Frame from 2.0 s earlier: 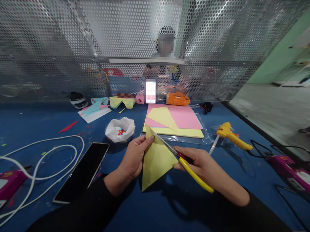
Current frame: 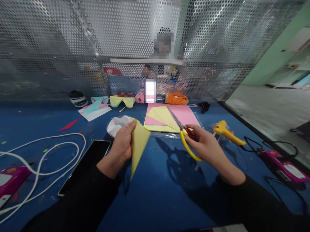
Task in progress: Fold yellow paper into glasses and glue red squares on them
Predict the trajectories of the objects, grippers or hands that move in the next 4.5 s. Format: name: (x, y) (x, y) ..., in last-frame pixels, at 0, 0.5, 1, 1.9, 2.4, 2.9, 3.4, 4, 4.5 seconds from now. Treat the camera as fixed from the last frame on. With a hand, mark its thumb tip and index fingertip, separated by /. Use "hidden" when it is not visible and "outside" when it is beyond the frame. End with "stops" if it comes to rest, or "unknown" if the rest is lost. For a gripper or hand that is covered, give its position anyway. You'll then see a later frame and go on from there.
folded yellow paper: (139, 142) (134, 141) (134, 143) (145, 150) (159, 151) (161, 153) (157, 150) (160, 170) (160, 170)
red and yellow scissors: (184, 131) (176, 119) (181, 122) stops
thin yellow paper scrap: hidden (143, 135) (144, 129) (122, 115) (114, 111) stops
left hand: (140, 120)/(138, 124) (134, 117)/(133, 123) (136, 119)/(136, 125) (141, 123)/(139, 132) (148, 141)/(145, 139) (156, 161)/(149, 162) (157, 161)/(155, 156) (137, 177)/(131, 160) (166, 215)/(168, 182)
right hand: (182, 136)/(183, 127) (173, 122)/(174, 117) (145, 140)/(145, 135) (150, 139)/(155, 138) (173, 149)/(173, 150) (174, 150)/(175, 149) (171, 157)/(162, 151) (176, 168)/(186, 145) (184, 168)/(191, 145)

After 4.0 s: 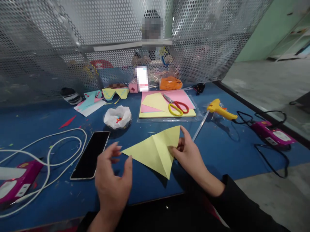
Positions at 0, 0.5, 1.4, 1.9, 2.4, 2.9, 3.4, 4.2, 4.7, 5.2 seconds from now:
left hand: (135, 157)/(128, 143) (165, 184)/(165, 159) (160, 179)/(163, 157) (150, 167)/(154, 162) (148, 159)/(148, 164) (148, 158)/(145, 164) (148, 159)/(145, 165) (152, 164)/(161, 155) (164, 179)/(163, 158) (162, 179)/(161, 156)
right hand: (172, 147)/(180, 126) (179, 146)/(182, 124) (174, 170)/(161, 162) (169, 161)/(161, 159) (166, 152)/(167, 156) (165, 152)/(169, 155) (165, 152)/(170, 155) (166, 151)/(169, 154) (175, 154)/(167, 143) (156, 192)/(158, 157)

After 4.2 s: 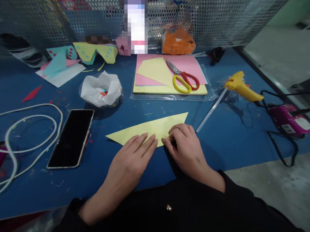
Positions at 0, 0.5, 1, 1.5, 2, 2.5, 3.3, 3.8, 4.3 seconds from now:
folded yellow paper: (153, 130) (153, 132) (153, 132) (150, 134) (151, 135) (150, 133) (151, 120) (133, 101) (132, 102)
left hand: (148, 153)/(159, 142) (162, 167)/(162, 144) (159, 167)/(159, 143) (146, 175)/(144, 148) (149, 179)/(142, 149) (156, 180)/(154, 152) (149, 128)/(158, 138) (136, 112)/(133, 106) (134, 113)/(131, 110)
right hand: (165, 137)/(168, 140) (177, 141)/(169, 129) (153, 182)/(155, 145) (157, 181)/(161, 142) (160, 179)/(169, 140) (156, 179)/(159, 145) (172, 133)/(166, 125) (179, 79)/(181, 72) (180, 68)/(183, 61)

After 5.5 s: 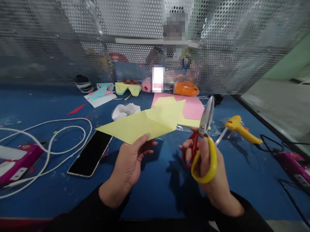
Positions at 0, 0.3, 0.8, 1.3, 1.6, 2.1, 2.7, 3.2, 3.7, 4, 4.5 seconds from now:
folded yellow paper: (146, 123) (129, 115) (139, 118) (142, 122) (142, 122) (143, 123) (143, 122) (144, 122) (155, 113) (151, 121) (148, 135)
red and yellow scissors: (203, 139) (177, 161) (173, 161) (174, 161) (173, 161) (173, 161) (173, 162) (173, 162) (183, 151) (189, 154) (185, 160)
left hand: (152, 134)/(150, 133) (138, 125)/(135, 123) (150, 130)/(146, 127) (153, 132)/(152, 131) (153, 132)/(153, 132) (155, 133)/(153, 134) (155, 132)/(153, 132) (156, 131)/(153, 130) (134, 128)/(131, 159) (147, 123)/(141, 116) (151, 134)/(150, 133)
right hand: (199, 138)/(192, 130) (176, 174)/(165, 149) (169, 173)/(159, 154) (169, 173)/(159, 154) (169, 171)/(158, 154) (168, 171)/(158, 156) (168, 172)/(158, 155) (166, 171)/(160, 165) (171, 157)/(171, 150) (181, 166)/(180, 162) (179, 172)/(177, 167)

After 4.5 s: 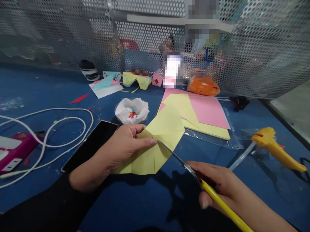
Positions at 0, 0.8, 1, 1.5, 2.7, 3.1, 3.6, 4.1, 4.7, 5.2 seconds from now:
folded yellow paper: (155, 142) (156, 145) (156, 145) (155, 143) (146, 134) (152, 139) (156, 156) (166, 181) (169, 179) (170, 174)
red and yellow scissors: (200, 180) (202, 189) (201, 189) (200, 186) (209, 183) (213, 123) (208, 123) (215, 124) stops
left hand: (160, 141)/(157, 138) (161, 144)/(159, 137) (161, 144)/(160, 136) (159, 140)/(158, 138) (151, 129)/(150, 125) (157, 137)/(156, 133) (164, 154)/(161, 148) (169, 182)/(165, 179) (159, 182)/(163, 179) (169, 178)/(164, 181)
right hand: (191, 197)/(187, 187) (197, 212)/(185, 195) (188, 211)/(181, 195) (185, 206)/(184, 196) (198, 202)/(193, 186) (212, 122)/(213, 122) (204, 136)/(206, 123) (186, 186)/(181, 180) (179, 191)/(175, 187) (182, 181)/(181, 184)

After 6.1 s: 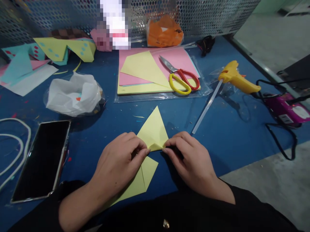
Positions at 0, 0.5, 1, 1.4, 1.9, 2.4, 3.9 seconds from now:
left hand: (147, 146)/(143, 154) (144, 148)/(142, 155) (146, 149)/(142, 155) (144, 161)/(153, 146) (142, 166)/(151, 149) (138, 170)/(148, 154) (154, 181)/(144, 163)
right hand: (167, 148)/(166, 147) (163, 145)/(166, 150) (164, 145)/(166, 150) (162, 145)/(166, 150) (160, 176)/(152, 152) (167, 180)/(164, 151) (165, 153)/(156, 148)

